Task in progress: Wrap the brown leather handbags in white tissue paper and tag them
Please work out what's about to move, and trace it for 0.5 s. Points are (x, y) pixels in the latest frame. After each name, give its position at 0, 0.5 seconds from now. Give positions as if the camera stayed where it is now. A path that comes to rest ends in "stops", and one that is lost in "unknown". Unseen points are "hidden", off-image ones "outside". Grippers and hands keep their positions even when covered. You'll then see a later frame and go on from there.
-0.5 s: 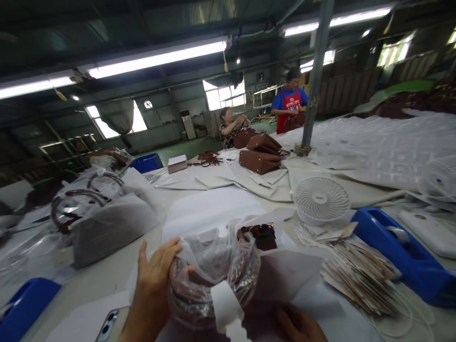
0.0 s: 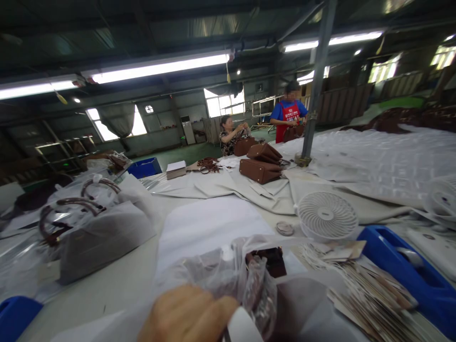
brown leather handbag in white tissue wrap: (235, 307) (222, 270)

